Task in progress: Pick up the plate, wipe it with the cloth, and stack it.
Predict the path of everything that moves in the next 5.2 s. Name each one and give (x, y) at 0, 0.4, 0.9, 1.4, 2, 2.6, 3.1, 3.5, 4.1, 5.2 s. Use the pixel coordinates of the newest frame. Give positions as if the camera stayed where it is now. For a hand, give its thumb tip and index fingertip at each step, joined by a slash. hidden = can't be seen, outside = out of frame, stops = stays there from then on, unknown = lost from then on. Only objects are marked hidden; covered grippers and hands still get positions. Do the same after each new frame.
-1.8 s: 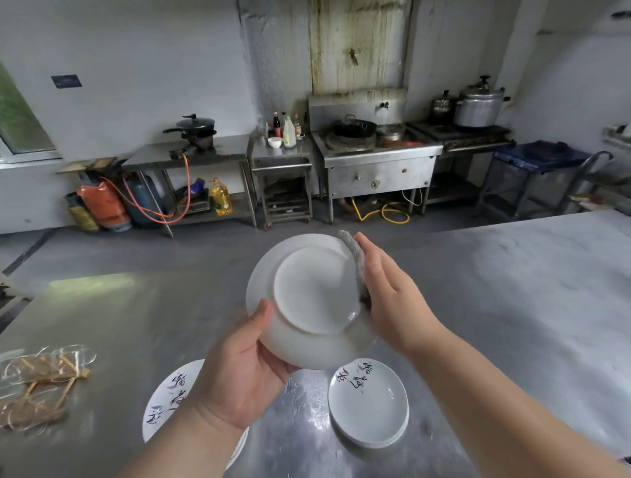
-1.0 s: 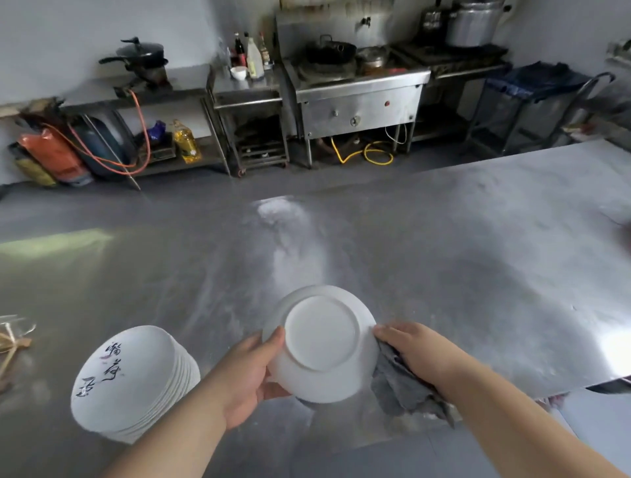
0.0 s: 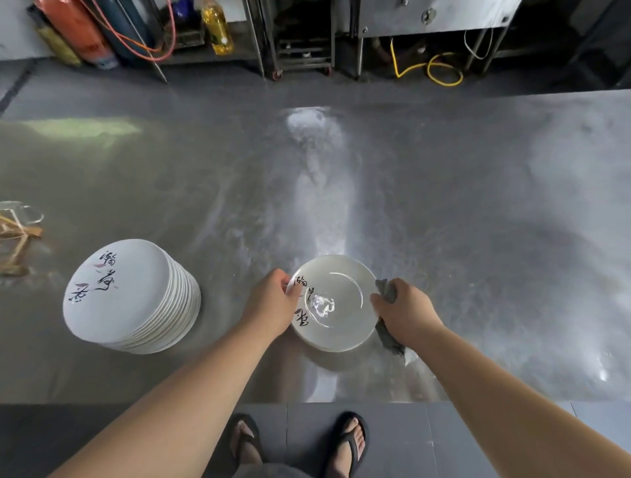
gray cloth: (388, 320) (386, 322) (322, 293) (162, 297) (174, 308) (123, 238) outside (54, 35) outside outside
white plate with calligraphy: (116, 291) (116, 291) (116, 291) (116, 291) (116, 293) (7, 209) outside (35, 167) outside outside
left hand: (295, 284)/(288, 289) (297, 281)/(288, 283) (208, 248)/(199, 255) (55, 285)/(41, 301) (73, 296)/(56, 312) outside outside outside/(22, 169) outside outside
right hand: (377, 296)/(385, 302) (372, 298)/(383, 299) (314, 265)/(319, 285) (143, 279)/(159, 286) (157, 289)/(173, 294) (90, 188)/(114, 197) outside outside outside outside

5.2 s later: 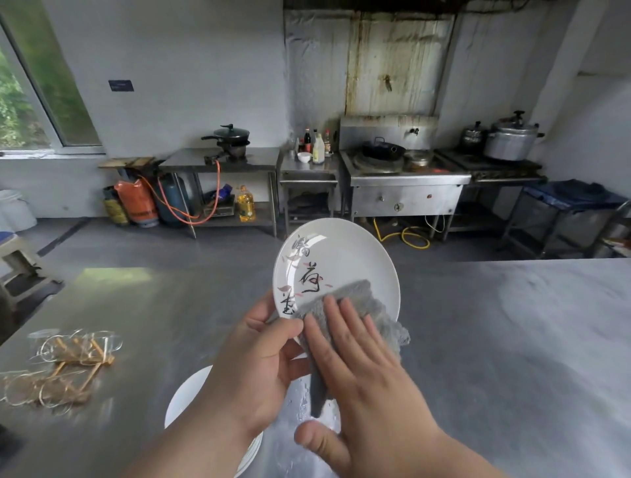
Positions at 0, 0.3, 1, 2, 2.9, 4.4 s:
gray cloth: (353, 320) (384, 285) (340, 313) (410, 317) (368, 294) (377, 325)
white plate with calligraphy: (337, 284) (339, 305) (368, 381) (367, 341) (360, 344) (334, 308)
left hand: (304, 325)/(312, 283) (312, 341)/(321, 301) (310, 371)/(348, 338) (313, 354)/(330, 334) (323, 348)/(330, 338) (303, 325)/(314, 309)
right hand: (294, 414)/(308, 322) (348, 344)/(364, 271) (337, 297)/(314, 271) (396, 284)/(399, 283) (360, 271)/(362, 266) (391, 290)/(393, 300)

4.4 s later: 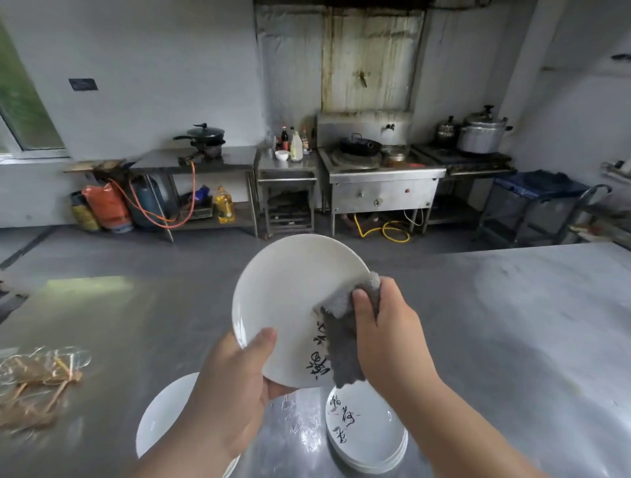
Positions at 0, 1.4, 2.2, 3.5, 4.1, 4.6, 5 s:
gray cloth: (348, 325) (348, 352) (342, 326) (337, 283) (385, 261) (345, 269) (361, 332)
white plate with calligraphy: (304, 310) (291, 311) (281, 328) (312, 329) (311, 323) (326, 356) (314, 333)
left hand: (272, 331)/(284, 313) (263, 325)/(279, 323) (250, 323)/(261, 300) (292, 328)/(300, 287) (287, 322)/(306, 279) (313, 339)/(321, 298) (282, 335)/(296, 294)
right hand: (361, 289)/(363, 299) (345, 308)/(355, 323) (352, 318)/(323, 291) (282, 375)/(280, 286) (309, 307)/(314, 241) (286, 371)/(277, 289) (363, 326)/(362, 269)

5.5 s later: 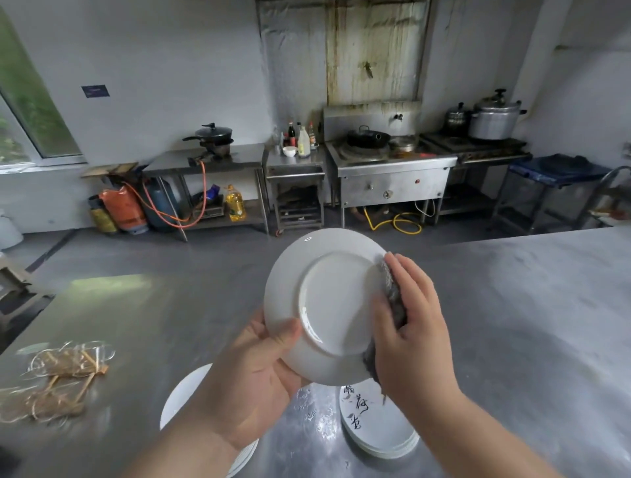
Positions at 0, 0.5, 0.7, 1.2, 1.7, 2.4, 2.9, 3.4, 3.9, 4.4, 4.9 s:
gray cloth: (387, 306) (354, 293) (346, 303) (343, 279) (367, 298) (349, 273) (381, 283) (384, 306) (396, 313) (482, 376) (482, 426)
white plate with calligraphy: (330, 306) (317, 312) (328, 333) (317, 324) (305, 314) (314, 310) (333, 307) (337, 300) (359, 293) (394, 340) (401, 389)
left hand: (307, 322)/(318, 286) (285, 305)/(304, 291) (303, 326)/(318, 312) (288, 324)/(306, 308) (270, 318)/(293, 297) (280, 302)/(307, 293) (327, 327)/(336, 295) (308, 295)/(340, 295) (335, 289)/(382, 303) (361, 330)/(380, 325) (373, 389)/(369, 406)
right hand: (377, 295)/(385, 257) (335, 310)/(347, 257) (325, 319)/(331, 260) (333, 296)/(337, 246) (358, 296)/(355, 258) (345, 283)/(355, 245) (374, 286)/(373, 255) (335, 351)/(374, 292) (341, 362)/(373, 306) (441, 311)/(452, 339) (440, 375)/(442, 398)

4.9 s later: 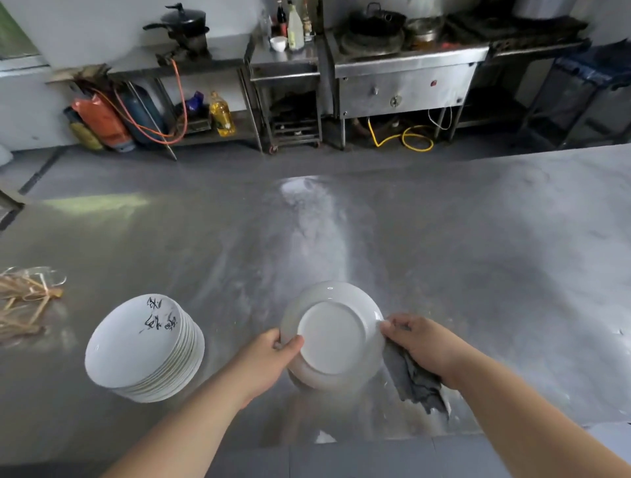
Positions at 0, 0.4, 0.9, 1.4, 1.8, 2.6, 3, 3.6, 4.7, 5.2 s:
gray cloth: (414, 376) (390, 354) (371, 353) (348, 345) (228, 338) (176, 357) (171, 339) (173, 249) (90, 202) (70, 208)
white plate with calligraphy: (332, 333) (330, 340) (321, 339) (317, 345) stops
white plate with calligraphy: (133, 341) (133, 341) (133, 341) (133, 341) (133, 341) (138, 341) (115, 309) (65, 230) (81, 264) (91, 276)
left hand: (302, 332)/(299, 347) (290, 331)/(288, 311) (288, 331)/(283, 326) (263, 322)/(255, 319) (136, 325)/(135, 328) (104, 347)/(97, 348) (73, 320)/(59, 316) outside/(4, 221) (13, 305)/(34, 229) (16, 308)/(45, 235)
right hand: (379, 320)/(380, 343) (373, 330)/(371, 317) (365, 333)/(362, 327) (335, 319)/(338, 317) (214, 318)/(217, 312) (178, 340)/(173, 340) (171, 307)/(167, 299) (172, 193)/(183, 177) outside/(68, 202) outside/(54, 195)

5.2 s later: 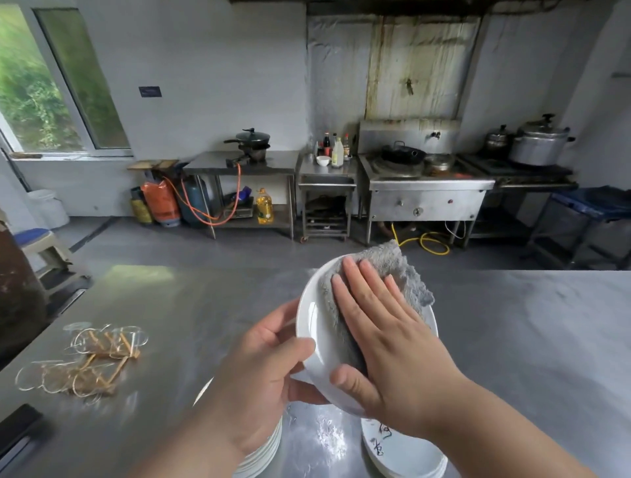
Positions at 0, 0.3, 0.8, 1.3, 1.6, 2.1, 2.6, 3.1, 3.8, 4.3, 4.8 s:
gray cloth: (380, 291) (355, 336) (360, 333) (370, 339) (399, 284) (401, 301) (368, 337) (385, 283) (405, 290) (401, 302) (425, 302)
white plate with calligraphy: (363, 333) (342, 313) (351, 308) (352, 303) (358, 303) (362, 296) (369, 292) (392, 308) (380, 314) (378, 330) (373, 301)
left hand: (313, 349)/(328, 303) (296, 335)/(308, 293) (303, 334)/(314, 293) (317, 336)/(318, 291) (317, 333)/(319, 291) (323, 322)/(330, 283) (328, 316)/(337, 285) (350, 336)/(355, 294) (342, 336)/(344, 300) (337, 353)/(344, 317) (331, 330)/(335, 296)
right hand: (329, 371)/(334, 279) (321, 425)/(310, 349) (329, 423)/(316, 348) (340, 419)/(336, 347) (366, 345)/(380, 268) (376, 352)/(395, 286) (339, 409)/(339, 327) (344, 366)/(350, 281) (379, 332)/(395, 266) (377, 348)/(393, 283) (391, 347)/(415, 285)

